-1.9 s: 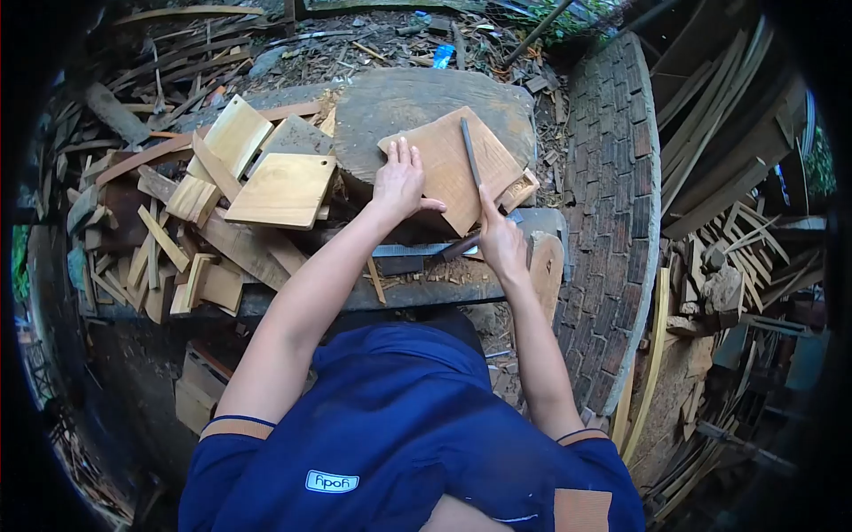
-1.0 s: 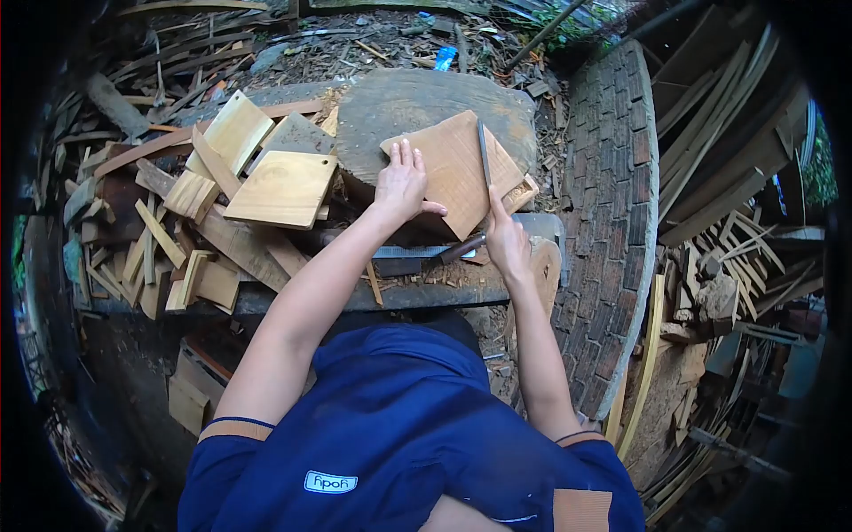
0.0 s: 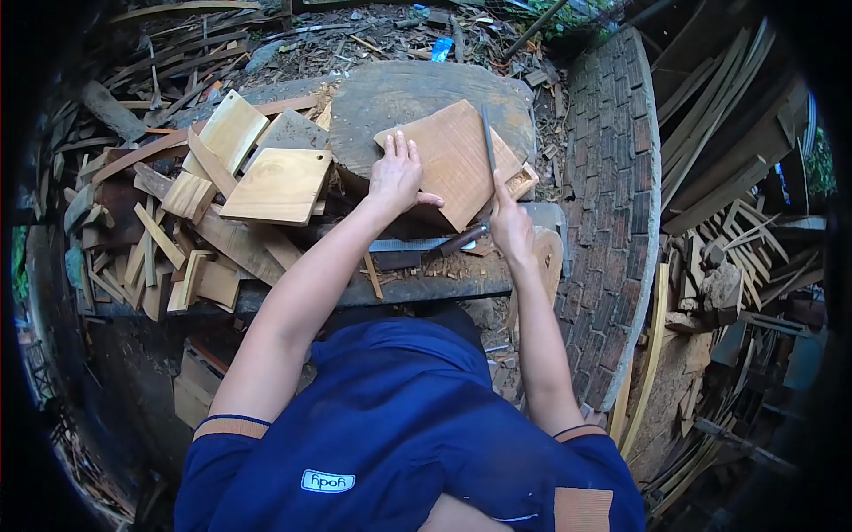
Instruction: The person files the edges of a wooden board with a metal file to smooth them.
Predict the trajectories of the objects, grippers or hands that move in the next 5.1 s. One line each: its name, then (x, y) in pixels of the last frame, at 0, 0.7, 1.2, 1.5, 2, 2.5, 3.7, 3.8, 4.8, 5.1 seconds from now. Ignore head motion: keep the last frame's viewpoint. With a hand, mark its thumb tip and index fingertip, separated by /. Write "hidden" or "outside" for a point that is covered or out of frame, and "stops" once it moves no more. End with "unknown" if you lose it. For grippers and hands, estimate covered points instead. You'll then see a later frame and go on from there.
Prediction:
long metal file: (489, 142) (502, 137) (499, 149) (511, 138) (508, 151) (509, 145) (456, 158) (443, 172) (426, 186) (423, 188)
left hand: (438, 204)/(406, 139) (436, 206)/(407, 139) (436, 206)/(405, 140) (437, 206)/(408, 139) (437, 204)/(406, 138) (437, 206)/(406, 140) (422, 196)/(405, 141) (417, 195)/(403, 142) (371, 172)/(378, 141) (368, 170)/(372, 134)
right hand: (497, 195)/(499, 172) (506, 190)/(510, 165) (504, 203)/(508, 175) (513, 197)/(517, 167) (509, 206)/(514, 177) (512, 203)/(517, 173) (473, 224)/(473, 191) (465, 241)/(462, 207) (465, 252)/(456, 219) (468, 253)/(453, 219)

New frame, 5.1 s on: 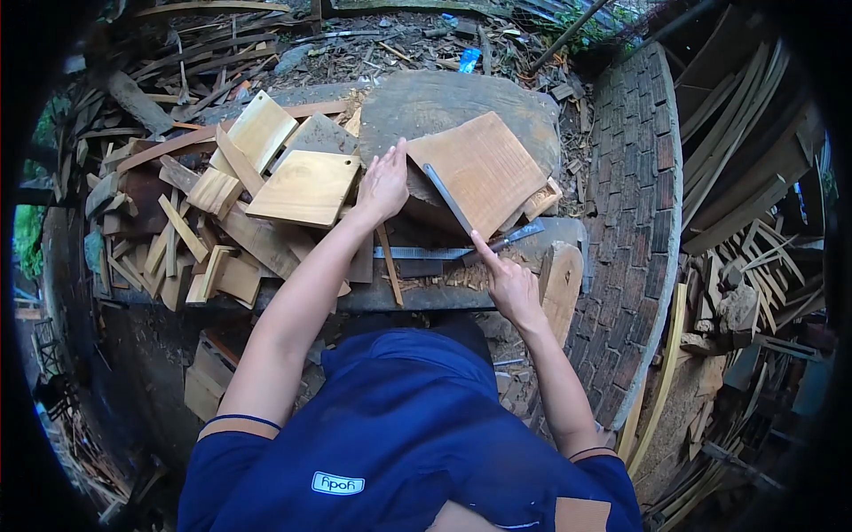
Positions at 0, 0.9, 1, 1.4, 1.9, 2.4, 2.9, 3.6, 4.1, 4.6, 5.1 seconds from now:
long metal file: (449, 198) (458, 188) (462, 175) (465, 182) (476, 168) (492, 156) (505, 153) (493, 174) (495, 174) (476, 189) (467, 197)
left hand: (395, 177)/(401, 142) (425, 182)/(409, 148) (428, 184)/(409, 151) (450, 191)/(421, 149) (449, 202)/(419, 160) (448, 201)/(427, 168) (449, 201)/(423, 161) (452, 205)/(421, 160) (446, 203)/(417, 154) (436, 203)/(418, 164) (432, 190)/(415, 169)
right hand: (490, 264)/(477, 231) (482, 253)/(475, 220) (483, 242)/(478, 209) (489, 249)/(483, 213) (493, 238)/(490, 203) (503, 221)/(505, 191) (512, 211)/(514, 180) (503, 238)/(506, 206) (506, 232)/(509, 204) (488, 261)/(493, 225) (483, 268)/(483, 232)

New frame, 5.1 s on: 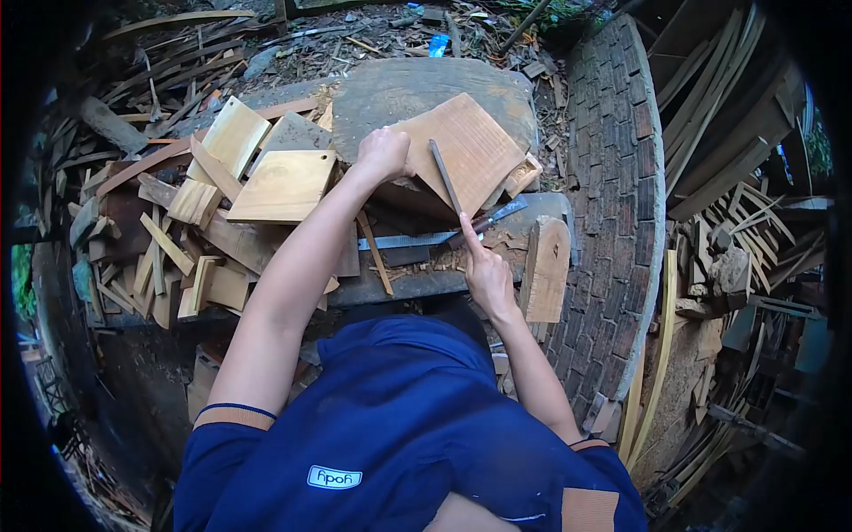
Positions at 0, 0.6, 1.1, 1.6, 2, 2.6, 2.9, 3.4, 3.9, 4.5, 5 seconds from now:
long metal file: (446, 178) (442, 164) (457, 145) (470, 138) (484, 133) (493, 139) (505, 129) (511, 127) (511, 131) (511, 134) (519, 126)
left hand: (410, 176)/(391, 156) (406, 171)/(394, 157) (414, 166)/(396, 155) (433, 175)/(412, 130) stops
right hand: (469, 248)/(466, 212) (468, 236)/(463, 199) (474, 214)/(472, 180) (482, 202)/(484, 170) (492, 193)/(493, 167) (498, 196)/(502, 167) (508, 185)/(511, 158) (513, 179)/(517, 154) (513, 183)/(518, 159) (511, 188)/(516, 163) (515, 179)/(522, 152)

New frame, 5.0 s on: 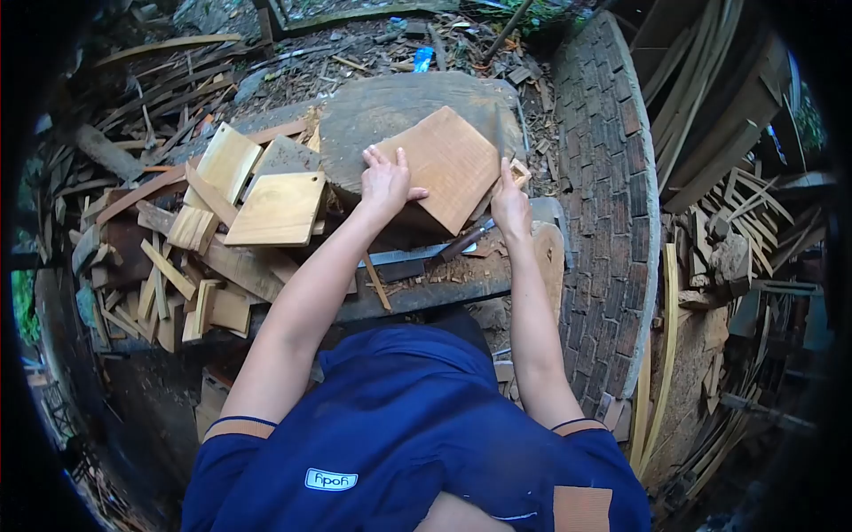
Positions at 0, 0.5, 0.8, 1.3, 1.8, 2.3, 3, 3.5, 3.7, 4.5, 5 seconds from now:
long metal file: (501, 134) (506, 132) (511, 120) (498, 148) (479, 168) (464, 144) (455, 153) (460, 153) (474, 128) (469, 146) (476, 135)
left hand: (423, 195)/(397, 147) (425, 196)/(397, 146) (426, 195)/(397, 149) (438, 235)/(441, 191) (394, 207)/(402, 168) (429, 204)/(413, 155) stops
right hand: (501, 188)/(506, 160) (510, 176)/(515, 153) (512, 163)/(522, 152) (500, 198)/(515, 188) (487, 221)/(489, 206) (479, 201)/(478, 176) (476, 206)/(474, 180) (479, 205)/(477, 178) (486, 179)/(486, 157) (484, 196)/(486, 169) (486, 186)/(488, 162)

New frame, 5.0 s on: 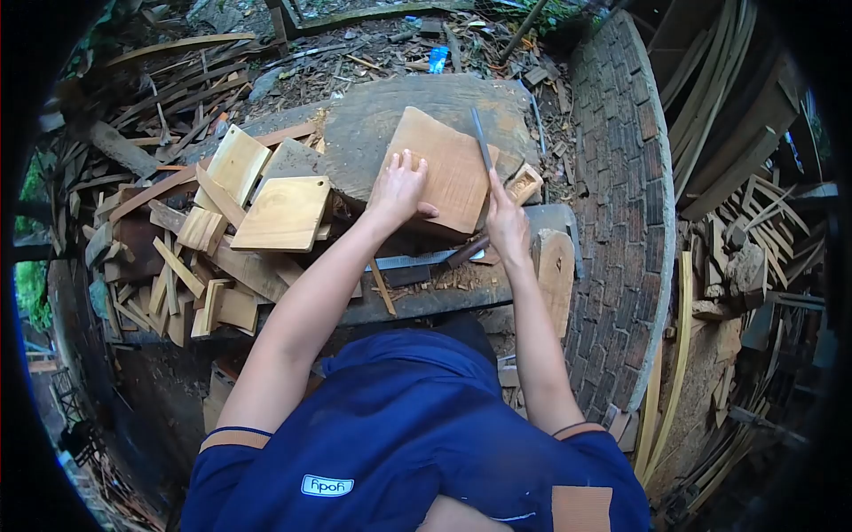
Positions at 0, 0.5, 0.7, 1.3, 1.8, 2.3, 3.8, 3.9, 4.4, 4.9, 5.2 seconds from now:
long metal file: (482, 141) (497, 160) (484, 148) (487, 125) (485, 119) (484, 121) (482, 125) (474, 143) (476, 142) (479, 137) (488, 116)
right hand: (492, 195)/(495, 169) (502, 215)/(508, 186) (493, 209)/(496, 179) (497, 177)/(496, 152) (494, 169)/(494, 146) (494, 174)/(496, 148) (494, 184)/(495, 156) (490, 197)/(490, 169) (489, 193)/(491, 168) (489, 190)/(491, 165) (494, 169)/(497, 147)

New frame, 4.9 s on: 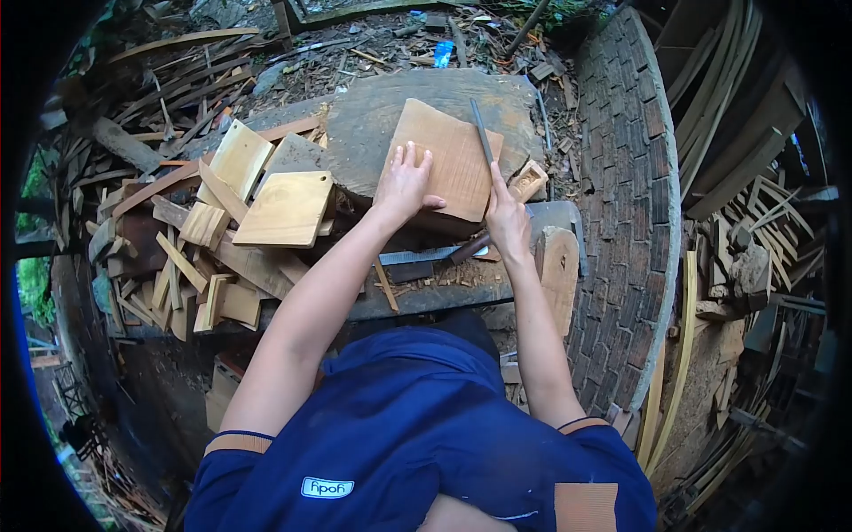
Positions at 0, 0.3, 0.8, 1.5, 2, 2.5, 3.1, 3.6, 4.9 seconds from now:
long metal file: (483, 133) (493, 111) (489, 119) (505, 139) (473, 147) (465, 156) (462, 166) (470, 159) (485, 113)
right hand: (493, 186)/(496, 161) (498, 165)/(502, 143) (498, 173)/(502, 144) (508, 203)/(513, 174) (491, 203)/(490, 172) (486, 218)/(485, 184) (484, 229)/(484, 198) (490, 221)/(489, 193) (500, 166)/(500, 142)

